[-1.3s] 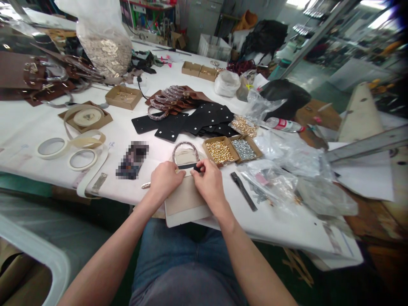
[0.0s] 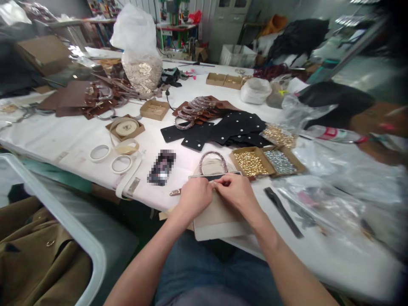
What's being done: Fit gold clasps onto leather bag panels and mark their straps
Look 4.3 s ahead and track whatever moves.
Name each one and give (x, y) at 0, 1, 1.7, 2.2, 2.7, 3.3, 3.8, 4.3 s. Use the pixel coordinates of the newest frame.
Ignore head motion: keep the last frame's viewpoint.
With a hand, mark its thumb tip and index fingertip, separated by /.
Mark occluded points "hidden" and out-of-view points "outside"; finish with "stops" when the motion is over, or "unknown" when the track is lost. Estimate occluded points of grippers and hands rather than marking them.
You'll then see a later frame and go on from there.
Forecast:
cream tape strip with yellow backing: (166, 215) (151, 237) (127, 256) (140, 282) (119, 277) (92, 265) (132, 258) (134, 251)
left hand: (211, 183)/(207, 193) (148, 229)/(150, 234) (123, 250)/(130, 236) (139, 274)/(135, 258) (128, 256)/(128, 238) (89, 241)/(93, 229) (120, 239)/(127, 229) (133, 234)/(141, 229)
right hand: (216, 183)/(215, 185) (214, 196)/(209, 182) (206, 208)/(211, 185) (136, 303)/(135, 250) outside/(142, 296) outside/(126, 285) (128, 267)/(134, 265) (144, 263)/(141, 262)

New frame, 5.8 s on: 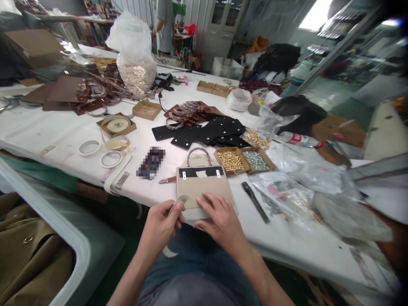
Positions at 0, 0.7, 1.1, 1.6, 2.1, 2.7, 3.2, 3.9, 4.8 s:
cream tape strip with yellow backing: (182, 208) (187, 213) (184, 207) (183, 193) (183, 190) (183, 192) (184, 193) (188, 213) (230, 216)
left hand: (183, 203)/(184, 216) (195, 210)/(192, 226) (190, 202)/(190, 217) (185, 187)/(189, 201) (186, 185)/(181, 201) (188, 185)/(184, 200) (190, 193)/(188, 197) (195, 213)/(196, 222) (235, 209)/(234, 225)
right hand: (199, 223)/(199, 201) (195, 204)/(195, 195) (193, 194)/(195, 195) (188, 176)/(187, 180) (188, 171)/(188, 175) (185, 174)/(184, 174) (183, 177)/(182, 178) (193, 173)/(189, 171) (237, 201)/(236, 195)

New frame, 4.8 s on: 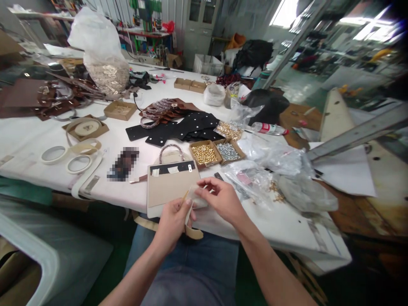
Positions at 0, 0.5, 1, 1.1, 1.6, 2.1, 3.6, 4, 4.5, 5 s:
cream tape strip with yellow backing: (191, 204) (192, 186) (191, 181) (190, 181) (191, 183) (191, 183) (139, 232) (126, 234) (118, 232) (126, 234)
left hand: (193, 197)/(196, 213) (195, 178)/(198, 190) (193, 179)/(197, 185) (193, 179)/(197, 185) (195, 178)/(197, 185) (195, 181)/(198, 190) (139, 216)/(149, 225) (125, 219)/(137, 226) (116, 220)/(128, 224) (123, 221)/(135, 227)
right hand: (196, 190)/(198, 185) (195, 167)/(195, 171) (193, 164)/(193, 167) (193, 164)/(193, 167) (188, 166)/(188, 161) (192, 170)/(185, 162) (186, 169)/(186, 164) (185, 162)/(186, 163) (191, 172)/(200, 173) (189, 167)/(197, 175)

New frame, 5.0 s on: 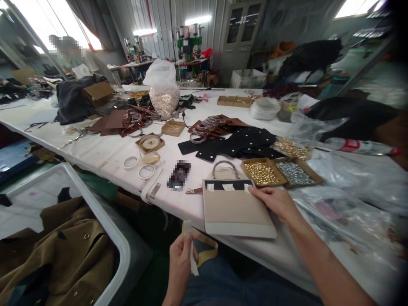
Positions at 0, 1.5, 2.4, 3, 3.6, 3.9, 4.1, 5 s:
cream tape strip with yellow backing: (191, 247) (163, 240) (159, 238) (152, 241) (149, 231) (160, 229) (167, 224) (203, 213)
left hand: (190, 232)/(196, 241) (162, 230)/(168, 238) (158, 229)/(164, 236) (153, 232)/(158, 238) (150, 222)/(155, 227) (161, 220)/(165, 224) (169, 214)/(173, 220) (207, 206)/(206, 217)
right hand: (250, 188)/(258, 198) (174, 201)/(173, 202) (174, 201)/(173, 198) (174, 211)/(172, 208) (174, 219)/(173, 219) (214, 205)/(216, 200) (249, 196)/(264, 193) (254, 195)/(251, 195)

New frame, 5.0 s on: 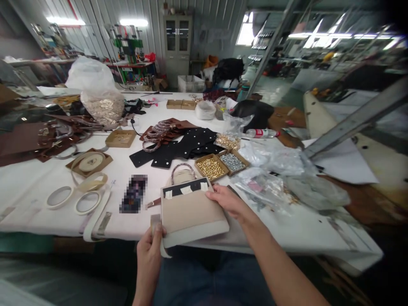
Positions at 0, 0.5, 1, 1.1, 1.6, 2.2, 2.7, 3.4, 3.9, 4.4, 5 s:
brown leather bag panel with beige lining and handle: (192, 211) (193, 212) (194, 206) (194, 196) (230, 193) (201, 201) (196, 202) stops
cream tape strip with yellow backing: (159, 234) (157, 239) (145, 237) (140, 242) (140, 252) (138, 266) (138, 269) (108, 288) (110, 282) (104, 278) (106, 283)
left hand: (161, 225)/(164, 236) (160, 231)/(163, 240) (147, 228)/(153, 234) (143, 229)/(149, 235) (142, 240)/(151, 242) (140, 257)/(146, 258) (137, 253)/(148, 254) (105, 283)/(120, 281) (107, 275)/(121, 275) (101, 271)/(115, 271) (105, 275)/(118, 276)
right hand: (204, 194)/(203, 194) (205, 191)/(202, 195) (208, 187)/(207, 192) (208, 185)/(206, 191) (235, 206)/(233, 196) (170, 212)/(176, 207) (158, 245)/(158, 244) (138, 247)/(130, 242) (134, 201)/(126, 197) stops

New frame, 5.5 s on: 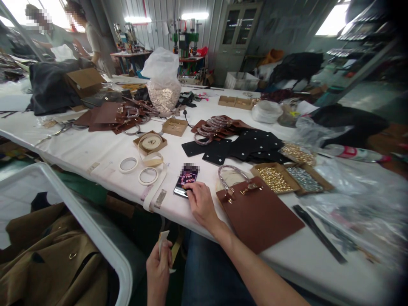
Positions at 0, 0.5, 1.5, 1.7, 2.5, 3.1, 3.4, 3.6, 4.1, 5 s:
cream tape strip with yellow backing: (164, 247) (164, 247) (164, 245) (163, 244) (167, 241) (164, 242) (163, 245) (161, 246) (174, 256) (151, 251)
left hand: (167, 242)/(171, 247) (167, 242)/(171, 247) (168, 240)/(171, 247) (168, 239)/(171, 245) (172, 236)/(174, 243) (170, 238)/(172, 245) (168, 236)/(171, 243) (164, 236)/(169, 241) (175, 247)/(170, 246) (149, 240)/(156, 236)
right hand: (190, 192)/(186, 188) (194, 188)/(191, 179) (191, 190)/(188, 184) (196, 187)/(194, 179) (200, 186)/(195, 181) (200, 186)/(196, 180) (201, 186)/(196, 180) (196, 196)/(192, 189) (183, 267)/(184, 243) (187, 277)/(180, 281)

